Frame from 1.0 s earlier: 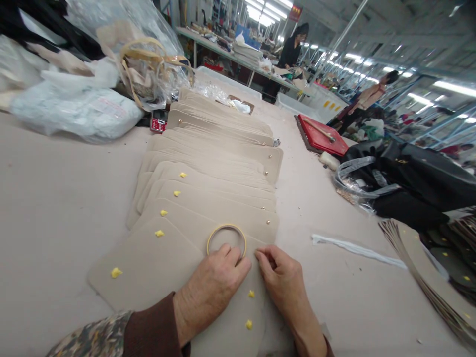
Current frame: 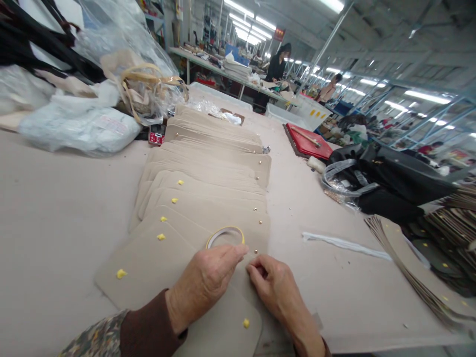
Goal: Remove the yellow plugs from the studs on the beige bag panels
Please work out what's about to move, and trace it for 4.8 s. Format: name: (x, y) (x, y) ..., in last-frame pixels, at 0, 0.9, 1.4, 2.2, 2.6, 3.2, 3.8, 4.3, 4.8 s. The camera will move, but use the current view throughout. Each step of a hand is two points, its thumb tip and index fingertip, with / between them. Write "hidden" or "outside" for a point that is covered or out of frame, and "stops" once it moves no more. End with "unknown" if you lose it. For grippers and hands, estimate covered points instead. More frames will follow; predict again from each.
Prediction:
yellow tape roll: (225, 246) (232, 256) (223, 243) (222, 243) (230, 245) (233, 253) (229, 238) stops
left hand: (237, 261)/(250, 251) (245, 271)/(247, 284) (234, 261)/(236, 266) (235, 260)/(238, 266) (244, 259)/(255, 242) (248, 265)/(247, 275) (242, 258)/(242, 261) (238, 257)/(241, 262) (235, 253)/(239, 258)
right hand: (252, 266)/(250, 273) (256, 264)/(254, 271) (256, 250)/(253, 256) (256, 248)/(255, 256) (264, 254)/(260, 259) (260, 267)/(253, 273) (263, 238)/(260, 244) (260, 237)/(261, 237) (259, 237)/(256, 242)

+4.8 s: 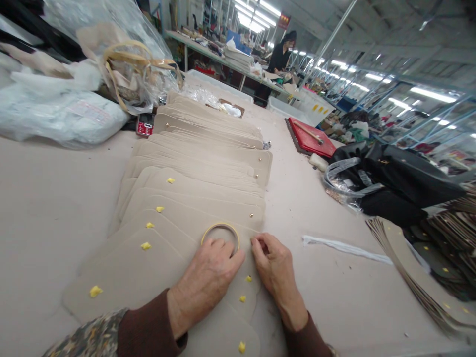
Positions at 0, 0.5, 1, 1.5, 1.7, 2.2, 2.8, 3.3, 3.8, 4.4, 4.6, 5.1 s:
yellow tape roll: (220, 244) (220, 238) (223, 257) (216, 255) (220, 248) (213, 233) (211, 234) (212, 239) (220, 247) (219, 246) (225, 250) (216, 241)
small yellow tape piece: hidden hidden hidden hidden (244, 257) (249, 247) (250, 247) (247, 262) (242, 279) stops
left hand: (230, 260)/(234, 266) (232, 255)/(236, 261) (242, 276)/(252, 250) (236, 267)/(235, 277) (237, 267)/(238, 279) (228, 254)/(227, 256) (225, 255)/(227, 259) (225, 255)/(228, 263) (235, 266)/(250, 246) (235, 266)/(233, 277) (235, 270)/(235, 281) (229, 263)/(231, 267)
right hand: (257, 241)/(253, 247) (252, 261)/(254, 266) (251, 271)/(239, 270) (247, 267)/(241, 273) (246, 256)/(245, 262) (249, 246)/(248, 252) (254, 246)/(254, 252) (251, 249)/(249, 258) (251, 263)/(242, 253) (245, 266)/(241, 272) (249, 249)/(250, 256) (248, 241)/(247, 248)

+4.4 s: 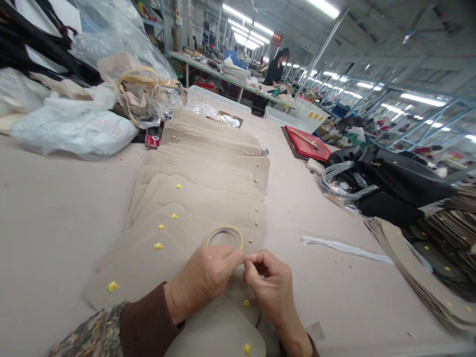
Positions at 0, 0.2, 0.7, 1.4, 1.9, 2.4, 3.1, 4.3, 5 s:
left hand: (238, 261)/(236, 272) (238, 265)/(239, 276) (232, 262)/(235, 265) (230, 263)/(233, 268) (232, 259)/(236, 265) (242, 265)/(250, 246) (237, 258)/(236, 269) (229, 256)/(232, 260) (237, 255)/(250, 244)
right hand: (247, 262)/(244, 268) (251, 247)/(252, 255) (250, 241)/(249, 248) (253, 245)/(249, 248) (249, 262)/(252, 275) (251, 263)/(242, 260) (253, 249)/(254, 255) (252, 257)/(250, 260) (246, 266)/(244, 271)

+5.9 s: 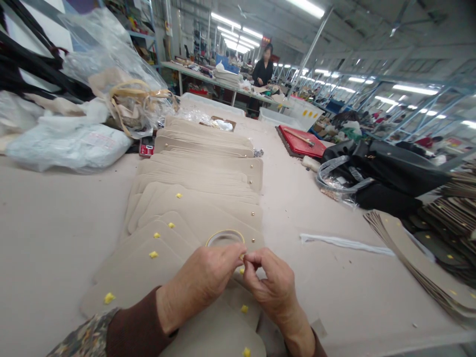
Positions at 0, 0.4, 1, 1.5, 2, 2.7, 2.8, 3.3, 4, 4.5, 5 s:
yellow tape roll: (225, 247) (228, 242) (220, 235) (216, 238) (216, 232) (218, 242) (218, 241) (215, 222) (207, 227) (206, 229) (213, 223)
left hand: (242, 262)/(246, 259) (240, 254)/(240, 265) (232, 252)/(234, 257) (227, 252)/(231, 257) (229, 246)/(240, 237) (234, 252)/(233, 260) (234, 251)/(234, 261) (225, 237)/(226, 240) (218, 239)/(221, 244) (217, 240)/(221, 245) (224, 237)/(229, 239)
right hand: (253, 262)/(245, 269) (254, 243)/(255, 250) (251, 238)/(252, 242) (254, 240)/(250, 245) (248, 253)/(243, 251) (246, 254)/(238, 257) (244, 250)/(239, 255) (251, 235)/(250, 239) (246, 243)/(244, 242) (247, 244)/(244, 248) (245, 256)/(243, 266)

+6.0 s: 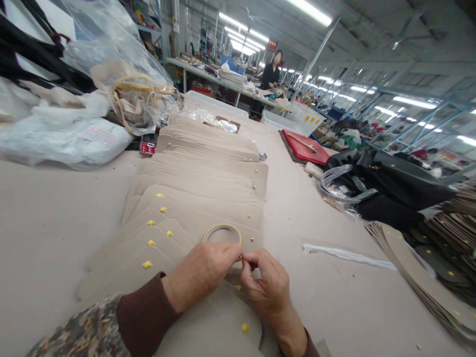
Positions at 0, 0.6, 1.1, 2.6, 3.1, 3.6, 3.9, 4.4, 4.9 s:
yellow tape roll: (222, 243) (217, 234) (216, 235) (219, 238) (220, 235) (213, 232) stops
small yellow tape piece: hidden hidden hidden (236, 248) (250, 238) (243, 248) stops
left hand: (235, 257)/(235, 265) (227, 252)/(229, 256) (225, 252)/(230, 257) (232, 252)/(235, 255) (232, 246)/(232, 253) (223, 247)/(227, 252) stops
right hand: (250, 262)/(241, 266) (252, 238)/(252, 243) (253, 241)/(255, 242) (246, 253)/(236, 257) (248, 237)/(247, 242) (245, 246)/(243, 251) (243, 246)/(241, 250) (251, 253)/(247, 253) (245, 249)/(245, 256)

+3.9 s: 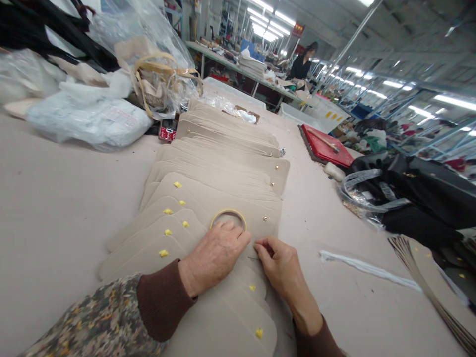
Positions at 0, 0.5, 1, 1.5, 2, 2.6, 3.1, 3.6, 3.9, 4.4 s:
yellow tape roll: (228, 227) (227, 227) (228, 227) (229, 226) (229, 228) (227, 227) (236, 231) (242, 233) (238, 231) (229, 221)
small yellow tape piece: (255, 245) (258, 248) (257, 247) (256, 248) (258, 248) (256, 258) (254, 268) stops
left hand: (238, 244)/(242, 249) (238, 243)/(241, 248) (239, 244)/(242, 248) (240, 243)/(242, 246) (240, 242)/(243, 246) (240, 242)/(242, 247) (250, 246)/(264, 231) (252, 253)/(262, 246) (251, 247)/(251, 257) (240, 238)/(241, 243)
right hand: (259, 245)/(255, 248) (267, 253)/(262, 253) (261, 248)/(260, 255) (260, 247)/(260, 258) (263, 251)/(261, 253) (259, 249)/(256, 257) (262, 252)/(259, 252) (265, 253)/(255, 256) (264, 249)/(258, 252) (267, 236)/(264, 240)

